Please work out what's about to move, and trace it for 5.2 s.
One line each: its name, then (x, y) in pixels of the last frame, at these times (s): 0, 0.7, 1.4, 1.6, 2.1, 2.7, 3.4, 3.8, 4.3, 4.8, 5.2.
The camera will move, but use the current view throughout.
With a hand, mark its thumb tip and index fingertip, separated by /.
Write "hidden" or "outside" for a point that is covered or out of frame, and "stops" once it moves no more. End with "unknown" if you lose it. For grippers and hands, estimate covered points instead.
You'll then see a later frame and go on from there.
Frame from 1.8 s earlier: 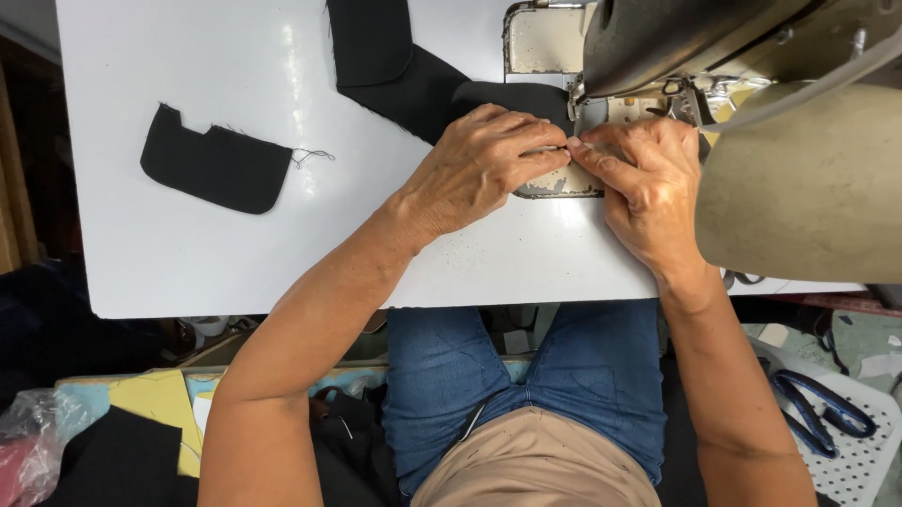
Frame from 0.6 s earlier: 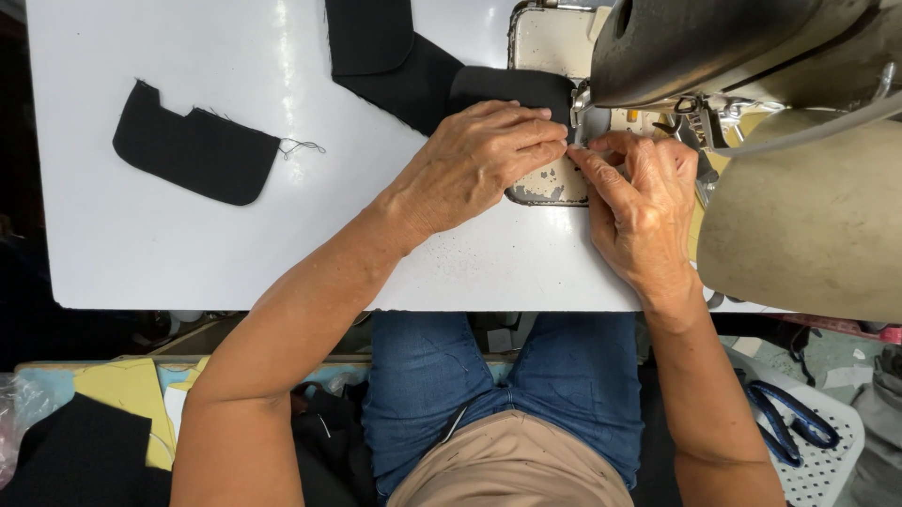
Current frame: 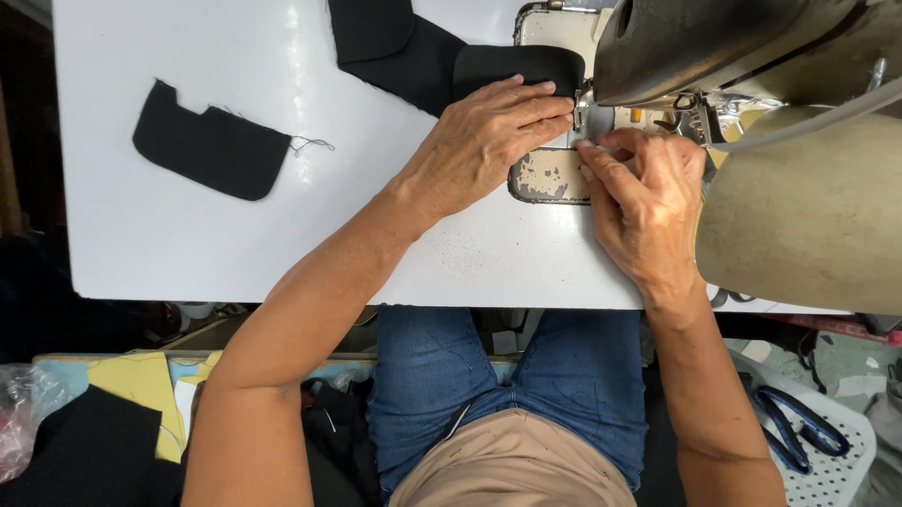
black notched fabric piece: (517, 70) (556, 51) (464, 91) (433, 96) (419, 167) (441, 143) (458, 135) (464, 158) (427, 170) (427, 170) (464, 140)
black notched fabric piece: (423, 70) (423, 70) (422, 161) (367, 178) (384, 188) (402, 198) (427, 220) (445, 235) (363, 267) (363, 267) (467, 214)
black notched fabric piece: (372, 25) (372, 25) (312, 108) (238, 136) (218, 188) (257, 219) stops
large black-handled scissors: (724, 296) (716, 292) (642, 331) (603, 339) (535, 290) (563, 356) (553, 370) (530, 382) (513, 405) (468, 403) (528, 378)
left hand: (535, 131)/(568, 116) (568, 80)/(569, 19) (493, 31)/(488, 21) (463, 10)/(449, 28) (446, 99)/(450, 102) (412, 131)/(387, 68) (460, 202)/(448, 181) (457, 192)/(445, 197) (357, 193)/(376, 172) (410, 191)/(375, 139) (480, 151)/(475, 150)
right hand: (593, 154)/(587, 146) (719, 307)/(725, 266) (657, 394)/(666, 386) (670, 389)/(625, 385) (596, 308)/(574, 326) (593, 395)/(583, 397) (591, 410)/(576, 414) (583, 421)/(562, 428) (577, 438)/(549, 442) (542, 429)/(521, 444) (605, 412)/(564, 422)

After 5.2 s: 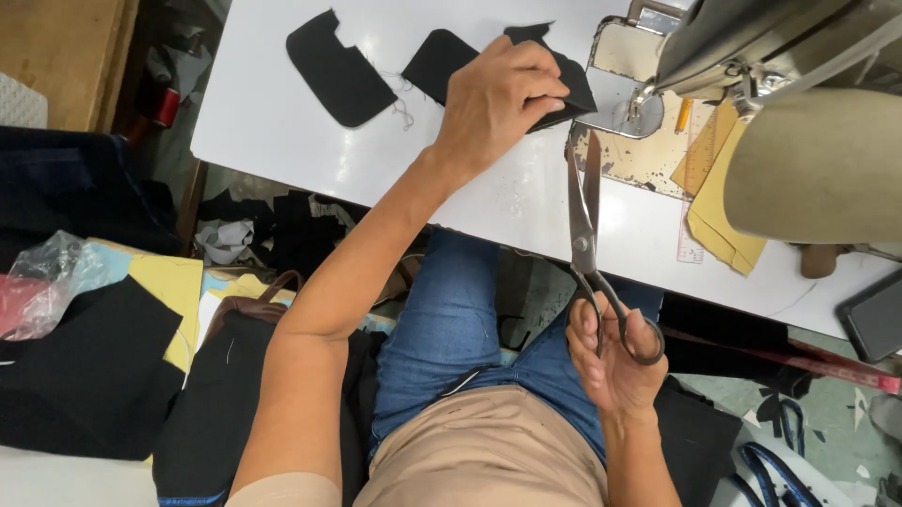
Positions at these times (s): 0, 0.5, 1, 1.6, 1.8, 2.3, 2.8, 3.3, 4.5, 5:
black notched fabric piece: (561, 76) (507, 87) (501, 94) (500, 65) (509, 35) (542, 195) (559, 210) (582, 256) (563, 278) (556, 275)
black notched fabric piece: (564, 110) (549, 90) (543, 97) (541, 80) (540, 42) (516, 72) stops
black notched fabric piece: (437, 65) (437, 65) (437, 65) (437, 65) (447, 5) (468, 57) stops
large black-handled scissors: (584, 248) (577, 211) (567, 217) (586, 228) (645, 247) (754, 261) stops
left hand: (564, 99)/(561, 95) (499, 112)/(517, 123) (497, 121)/(512, 136) (489, 109)/(497, 125) (490, 67)/(496, 65) (528, 155)/(524, 164) (579, 173)/(571, 163) (631, 224)/(631, 207) (592, 271)/(593, 209) (568, 260)/(572, 190)
right hand: (632, 313)/(590, 330) (617, 269)/(576, 289) (587, 272)/(573, 289) (600, 293)/(587, 310) (634, 325)/(637, 319) (741, 255)/(757, 276) (689, 245)/(693, 237) (622, 219)/(616, 229) (582, 256)/(585, 255) (586, 263)/(582, 255)

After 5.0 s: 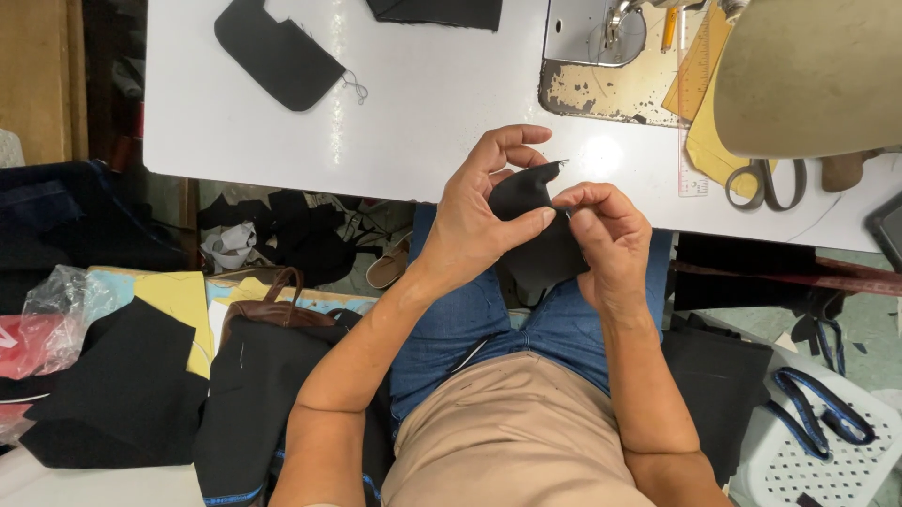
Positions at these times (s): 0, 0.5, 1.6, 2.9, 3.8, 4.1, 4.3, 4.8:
black notched fabric piece: (537, 228) (540, 207) (492, 212) (493, 220) (498, 213) (495, 209) (498, 200) (537, 173)
yellow-handled screwdriver: hidden hidden hidden (595, 214) (590, 217) (566, 243) (710, 194) (810, 162)
left hand: (549, 210)/(541, 129) (552, 222)/(560, 151) (513, 158)/(512, 148) (523, 171)/(531, 171) (533, 179)/(534, 186) (526, 161)/(530, 166) (526, 164)/(516, 136) (564, 144)/(544, 119)
right hand: (573, 209)/(569, 201) (568, 192)/(587, 181) (846, 36)/(873, 22) (599, 218)/(590, 202) (599, 218)/(585, 213) (578, 243)/(560, 243) (688, 179)/(685, 169) (661, 139)/(652, 120)

